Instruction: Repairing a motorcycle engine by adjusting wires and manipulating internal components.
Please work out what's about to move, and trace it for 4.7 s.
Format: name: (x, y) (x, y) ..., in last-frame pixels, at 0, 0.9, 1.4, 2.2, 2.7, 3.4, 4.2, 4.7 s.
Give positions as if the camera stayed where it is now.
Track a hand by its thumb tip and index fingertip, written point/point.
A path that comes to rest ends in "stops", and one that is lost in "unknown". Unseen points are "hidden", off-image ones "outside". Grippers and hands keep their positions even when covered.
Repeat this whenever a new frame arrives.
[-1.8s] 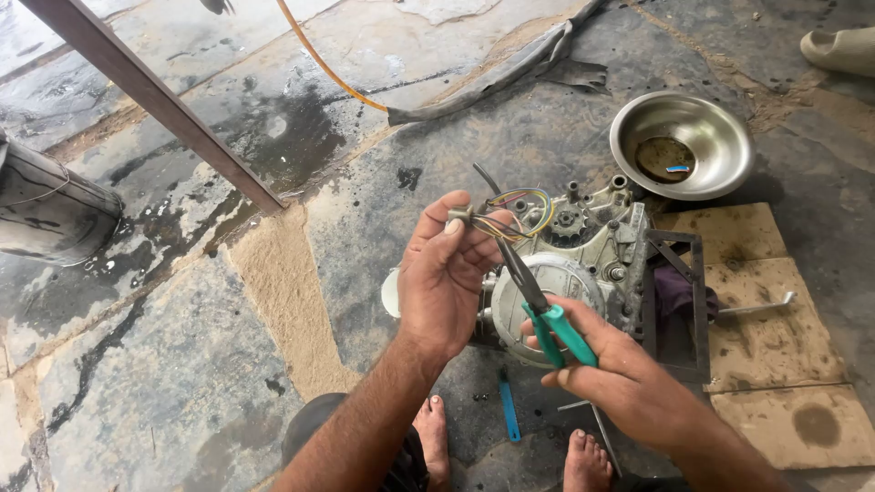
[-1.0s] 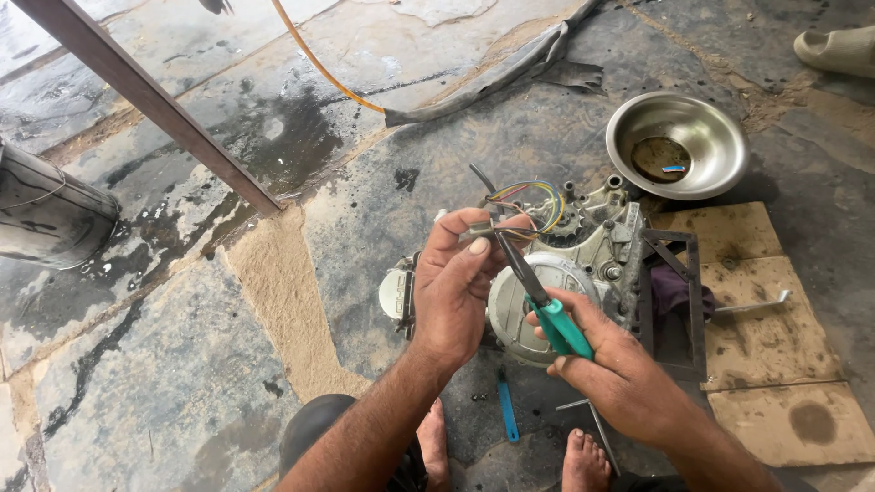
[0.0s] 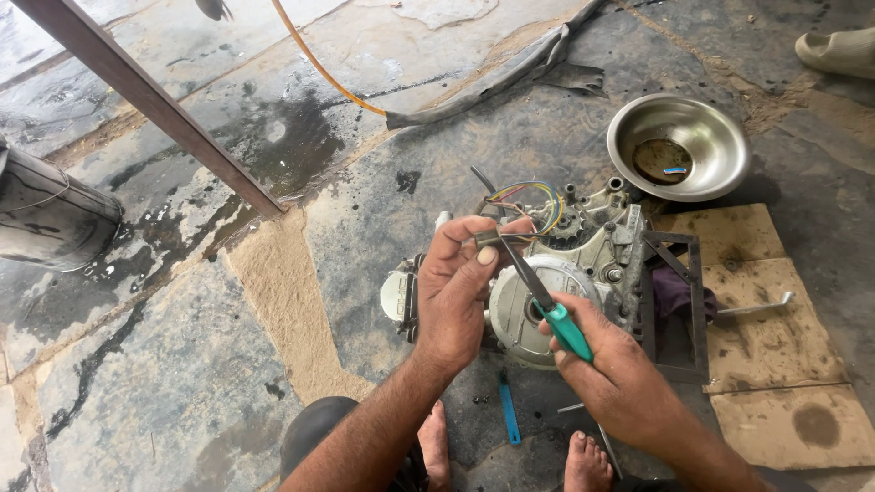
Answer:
green-handled needle-nose pliers: (547, 303) (561, 298) (550, 304) (536, 305) (551, 299) (560, 284) (554, 292) (549, 301)
multicolored wire bundle with connector: (520, 234) (525, 240) (500, 226) (513, 228) (518, 229) (524, 235) stops
left hand: (485, 252)/(489, 225) (491, 247)/(495, 227) (458, 233)/(464, 212) (477, 239)/(479, 216) (484, 245)/(485, 221) (489, 251)/(494, 227) stops
right hand: (560, 348)/(545, 302) (583, 343)/(582, 290) (566, 335)/(564, 302) (559, 368)/(528, 318) (566, 346)/(553, 285) (583, 330)/(585, 263) (573, 336)/(573, 273) (558, 331)/(562, 302)

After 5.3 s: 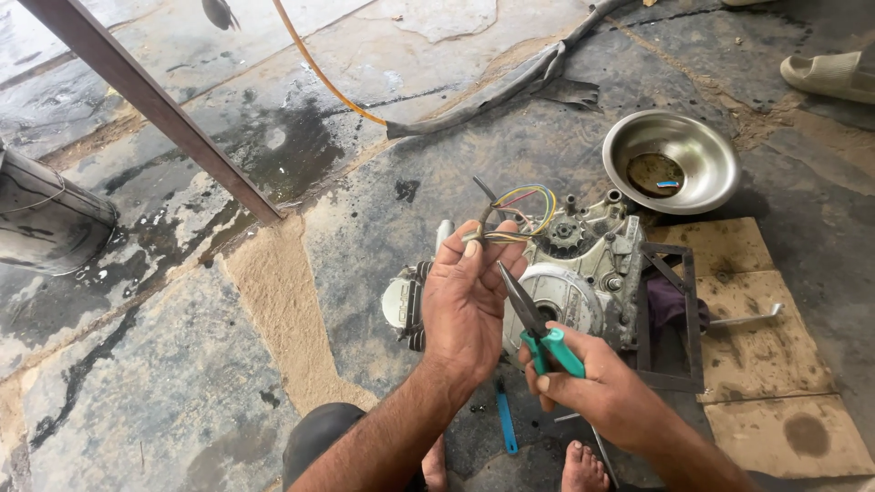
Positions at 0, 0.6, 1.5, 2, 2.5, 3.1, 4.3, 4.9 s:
green-handled needle-nose pliers: (537, 329) (545, 320) (559, 311) (582, 290) (597, 280) (600, 282) (592, 292) (585, 300)
multicolored wire bundle with connector: (510, 236) (513, 237) (521, 237) (526, 242) (538, 249) (546, 259) stops
left hand: (469, 245)/(478, 228) (477, 248)/(482, 229) (478, 252)/(487, 235) (487, 263)/(494, 248) (497, 274)/(503, 254) (508, 279)/(513, 259) (507, 282)/(517, 263) (500, 277)/(511, 257)
right hand: (540, 381)/(524, 362) (561, 390)/(515, 346) (587, 352)/(581, 292) (619, 331)/(619, 276) (639, 319)/(646, 257) (657, 305)/(652, 255) (637, 323)/(626, 268) (608, 326)/(614, 293)

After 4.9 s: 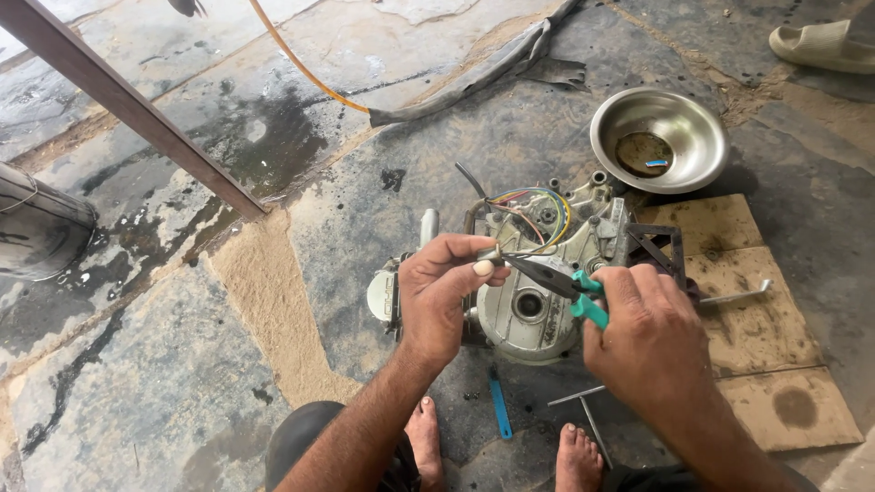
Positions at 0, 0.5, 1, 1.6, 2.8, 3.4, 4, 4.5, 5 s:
green-handled needle-nose pliers: (569, 287) (566, 292) (550, 299) (561, 293) (554, 301) (542, 309) (541, 304) (536, 303) (533, 305)
multicolored wire bundle with connector: (528, 250) (509, 239) (506, 234) (513, 233) (523, 240) (520, 238) (527, 240) stops
left hand: (480, 268)/(491, 246) (466, 258)/(475, 240) (458, 253)/(468, 238) (485, 263)/(478, 242) (489, 268)/(489, 244) (484, 260)/(485, 238) (494, 267)/(494, 245) (494, 271)/(496, 252) (490, 269)/(493, 255)
right hand: (593, 312)/(598, 279) (553, 311)/(561, 309) (544, 320)/(563, 302) (572, 328)/(568, 275) (573, 338)/(570, 294) (545, 339)/(544, 301) (543, 342)/(547, 298) stops

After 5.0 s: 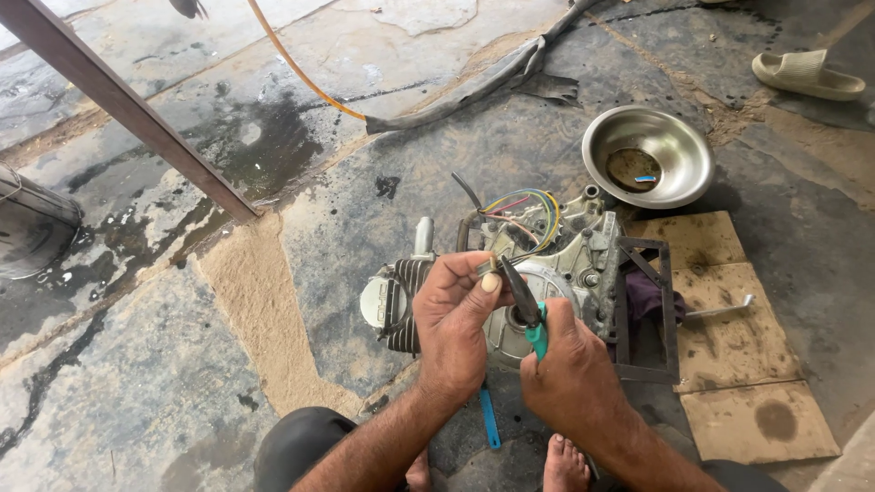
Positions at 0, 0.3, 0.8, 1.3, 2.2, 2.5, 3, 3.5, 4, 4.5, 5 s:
green-handled needle-nose pliers: (530, 313) (529, 313) (532, 317) (532, 319) (565, 324) (561, 326) (541, 323) (527, 332) (516, 326) (518, 332) (519, 339)
multicolored wire bundle with connector: (525, 253) (525, 254) (528, 256) (522, 252) (527, 259) (536, 265) (532, 262) (532, 263) (523, 257) (482, 225) (484, 239)
left hand: (491, 276)/(494, 263) (493, 277)/(496, 263) (499, 277)/(503, 258) (492, 271)/(495, 252) (495, 277)/(502, 254) (505, 285)/(513, 264) (501, 279)/(503, 262) (501, 281)/(504, 264) (496, 276)/(497, 256) (447, 240)/(459, 228) (438, 239)/(462, 241)
right hand: (533, 350)/(543, 313) (531, 355)/(543, 318) (532, 351)/(540, 318) (525, 359)/(522, 319) (573, 375)/(546, 338) (562, 368)/(537, 337) (533, 369)/(524, 345) (522, 379)/(508, 359) (513, 383)/(497, 365) (518, 388)/(489, 344) (519, 385)/(494, 349)

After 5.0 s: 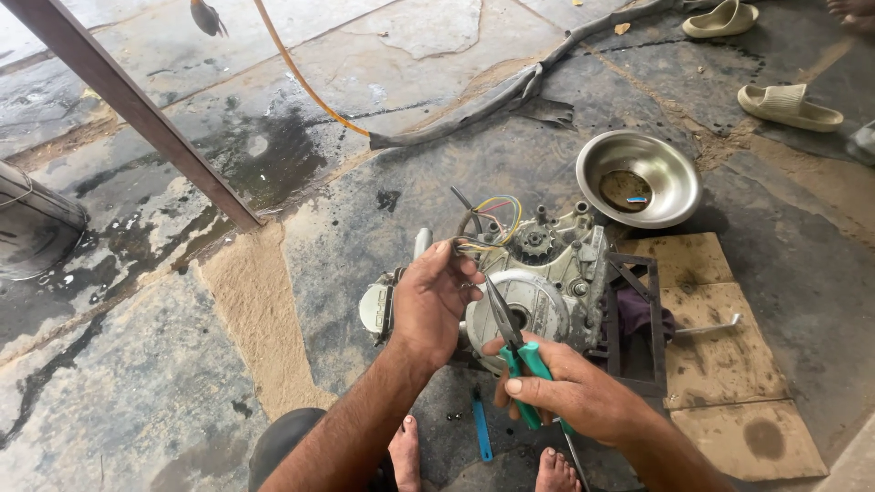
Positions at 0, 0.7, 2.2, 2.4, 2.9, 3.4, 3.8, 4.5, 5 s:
green-handled needle-nose pliers: (514, 342) (514, 345) (589, 312) (592, 314) (545, 316) (558, 304) (555, 290) (559, 290) (556, 300)
multicolored wire bundle with connector: (483, 246) (486, 252) (489, 264) (483, 268) (484, 273) (480, 236) (498, 247) (514, 262) (516, 281)
left hand: (439, 244)/(462, 247) (440, 254)/(459, 246) (478, 279)/(474, 264) (447, 279)/(459, 268) (446, 276)/(461, 264) (464, 261)/(470, 235) (481, 276)/(489, 246) (492, 290)/(501, 255) (492, 305)/(506, 275)
right hand: (513, 384)/(490, 351) (515, 387)/(489, 341) (557, 370)/(545, 332) (560, 359)/(553, 325) (542, 351)/(551, 309) (582, 340)/(571, 287) (591, 325)/(583, 270) (602, 316)/(589, 267) (599, 315)/(590, 277)

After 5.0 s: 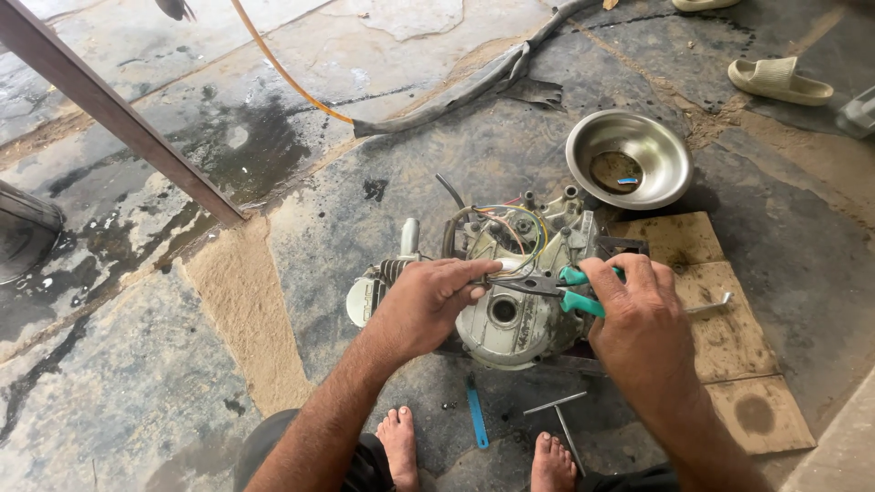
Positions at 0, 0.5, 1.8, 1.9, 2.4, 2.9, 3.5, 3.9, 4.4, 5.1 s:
green-handled needle-nose pliers: (551, 287) (549, 297) (552, 293) (554, 294) (552, 296) (550, 303) (555, 298) (543, 306) (529, 309) (531, 309)
multicolored wire bundle with connector: (509, 269) (513, 268) (504, 248) (504, 249) (508, 254) (509, 269) (501, 246) (490, 253) (493, 260) (499, 266)
left hand: (484, 295)/(499, 264) (485, 294)/(498, 267) (472, 269)/(485, 246) (474, 271)/(486, 248) (475, 272)/(489, 250) (481, 286)/(492, 270) (468, 267)/(487, 251) (444, 251)/(470, 244) (451, 259)/(475, 252) (457, 265)/(481, 260)
right hand: (595, 302)/(585, 263) (592, 320)/(579, 290) (580, 311)/(570, 278) (586, 308)/(573, 274) (585, 308)/(572, 271) (599, 320)/(574, 284) (602, 316)/(581, 282) (580, 323)/(567, 287) (552, 349)/(546, 292) (552, 345)/(549, 288)

